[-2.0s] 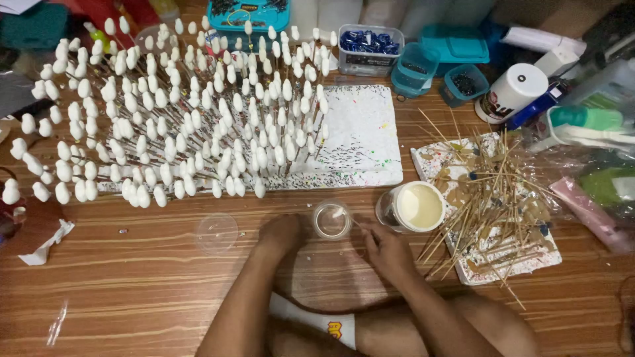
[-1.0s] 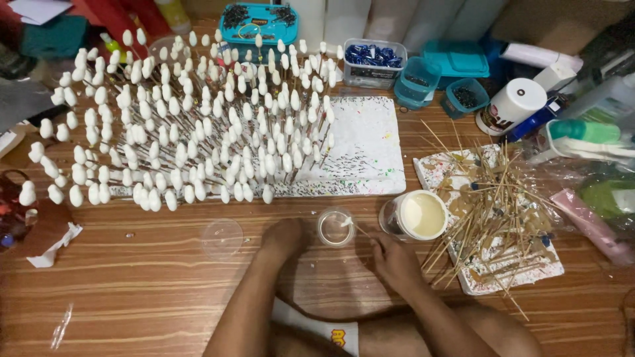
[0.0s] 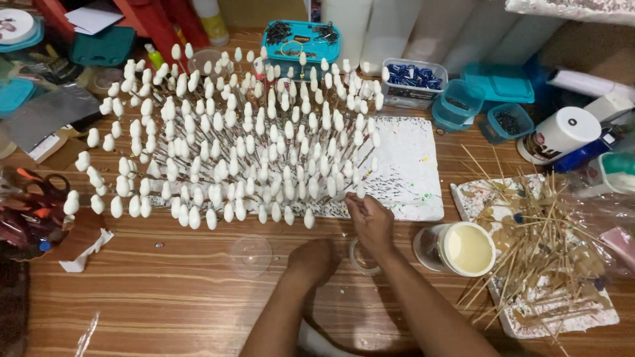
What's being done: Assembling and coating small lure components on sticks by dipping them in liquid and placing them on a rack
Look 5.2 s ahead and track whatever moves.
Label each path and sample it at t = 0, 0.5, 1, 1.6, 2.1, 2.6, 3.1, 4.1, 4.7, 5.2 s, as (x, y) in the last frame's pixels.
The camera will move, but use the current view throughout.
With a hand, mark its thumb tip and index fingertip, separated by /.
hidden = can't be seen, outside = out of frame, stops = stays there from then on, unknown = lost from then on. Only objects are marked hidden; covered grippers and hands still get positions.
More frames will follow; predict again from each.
wooden stick with tan lure body: hidden hidden hidden hidden hidden hidden hidden (545, 243) (443, 265) (450, 258)
left hand: (334, 259)/(328, 264) (336, 260)/(328, 264) (337, 258)/(328, 262) (338, 260)/(330, 264) (332, 264)/(328, 268) (353, 253)/(351, 239) (351, 251)/(350, 243) (356, 251)/(353, 240) (391, 249)/(398, 226) (394, 257)/(392, 254)
right hand: (348, 200)/(351, 199) (344, 201)/(348, 202) (342, 201)/(346, 201) (345, 206)/(348, 195) (418, 283)/(416, 261) (513, 273)/(509, 266) (541, 240)/(537, 231) (549, 251)/(537, 247) (494, 284)/(478, 275) (474, 265)/(461, 260)

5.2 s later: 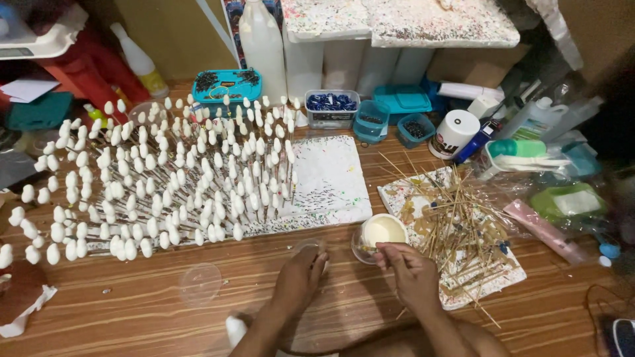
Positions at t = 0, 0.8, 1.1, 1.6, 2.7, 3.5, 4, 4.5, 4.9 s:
wooden stick with tan lure body: (371, 248) (390, 242) (387, 243) (388, 243) (389, 240) (397, 238) (409, 255) (403, 257) (407, 249)
left hand: (324, 256)/(326, 255) (339, 269)/(340, 262) (339, 268)/(338, 266) (339, 273)/(337, 270) (340, 274)/(339, 274) (351, 281)/(358, 272) (398, 252)/(409, 252) (402, 264)/(408, 262) (382, 275)/(384, 264)
right hand: (390, 249)/(381, 248) (398, 243)/(394, 243) (393, 244)/(390, 243) (394, 242)/(389, 243) (398, 240)/(393, 240) (414, 243)/(404, 240) (435, 286)/(431, 272) (416, 281)/(417, 278) (418, 269)/(414, 251)

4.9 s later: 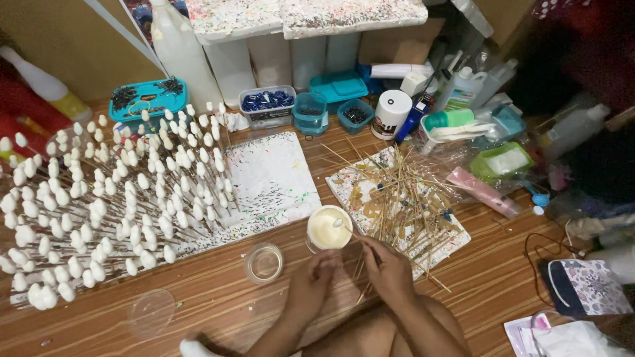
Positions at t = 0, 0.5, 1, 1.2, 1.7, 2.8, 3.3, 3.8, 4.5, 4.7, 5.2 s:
wooden stick with tan lure body: (353, 233) (355, 231) (357, 229) (354, 233) (358, 228) (352, 236) (350, 232) (358, 231) (372, 239) (344, 241) (284, 261)
left hand: (330, 264)/(333, 253) (259, 278)/(254, 266) (265, 273)/(263, 258) (265, 279)/(266, 263) (267, 275)/(266, 260) (270, 270)/(268, 261) (267, 269)/(267, 256) (267, 274)/(263, 263) (265, 277)/(260, 268) (264, 282)/(255, 273) (239, 293)/(235, 288)
right hand: (367, 250)/(360, 234) (368, 247)/(361, 233) (370, 247)/(365, 232) (367, 251)/(361, 238) (372, 249)/(371, 234) (369, 249)/(366, 239) (372, 247)/(365, 235) (371, 243)/(368, 235) (379, 243)/(373, 232) (362, 251)/(358, 240) (292, 264)/(291, 261)

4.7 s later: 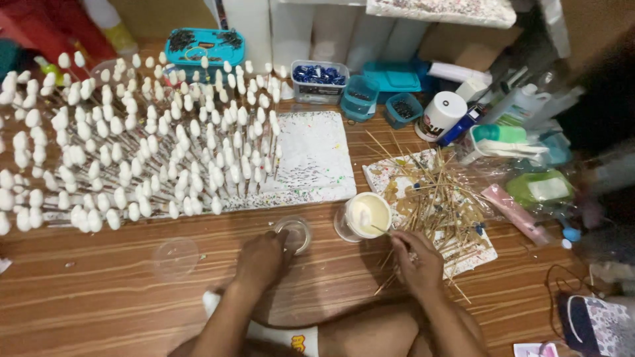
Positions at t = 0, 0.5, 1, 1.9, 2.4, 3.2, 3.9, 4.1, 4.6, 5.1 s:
wooden stick with tan lure body: (379, 229) (311, 235) (305, 236) (309, 240) (331, 236) (320, 240) (317, 235) (320, 230) (322, 233) (329, 237)
left hand: (290, 250)/(282, 240) (262, 254)/(258, 250) (262, 252)/(255, 245) (264, 252)/(257, 252) (265, 254)/(258, 252) (266, 255)/(262, 252) (269, 258)/(258, 250) (269, 257)/(257, 255) (266, 257)/(260, 255) (267, 255)/(267, 250)
right hand: (395, 243)/(393, 232) (319, 240)/(318, 237) (311, 243)/(308, 238) (322, 246)/(314, 237) (342, 249)/(338, 242) (336, 251)/(330, 245) (333, 247)/(328, 242) (334, 244)/(330, 234) (335, 244)/(329, 238) (339, 246)/(336, 240)

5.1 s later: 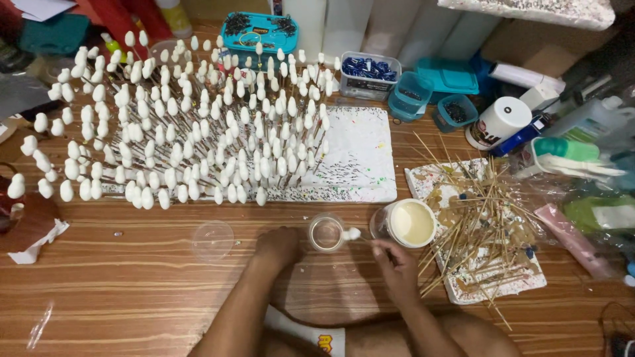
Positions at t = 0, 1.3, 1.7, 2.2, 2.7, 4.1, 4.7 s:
wooden stick with tan lure body: (366, 240) (339, 179) (324, 171) (320, 169) (320, 168) hidden hidden
left hand: (300, 251)/(299, 244) (302, 249)/(295, 244) (305, 247)/(300, 238) (303, 244)/(301, 240) (303, 246)/(301, 241) (313, 246)/(305, 244) (315, 251)/(317, 231)
right hand: (376, 251)/(372, 244) (329, 190)/(329, 188) (315, 178)/(315, 177) (313, 178)/(312, 175) (311, 180)/(311, 176) (353, 228)/(349, 210) (456, 259)/(451, 254)

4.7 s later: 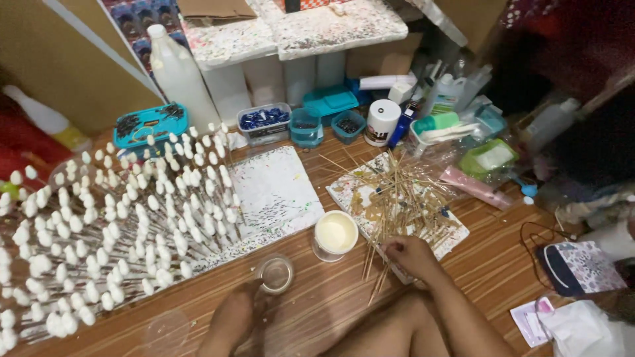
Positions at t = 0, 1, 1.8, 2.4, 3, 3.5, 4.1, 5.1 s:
wooden stick with dark lure body: hidden hidden (400, 198) (355, 215) (319, 262) (350, 231) (340, 239) (337, 238)
left hand: (265, 302)/(263, 283) (275, 298)/(272, 275) (282, 289)/(278, 274) (289, 268)/(287, 249) (286, 270)/(292, 259) (298, 281)/(294, 266) (299, 277)/(296, 266) (299, 280)/(284, 246)
right hand: (389, 252)/(385, 249) (394, 215)/(392, 211) (404, 196)/(400, 203) (389, 214)/(380, 225) (350, 255)/(342, 253) (369, 230)/(365, 226) (344, 239)/(342, 237) (348, 233)/(346, 237)

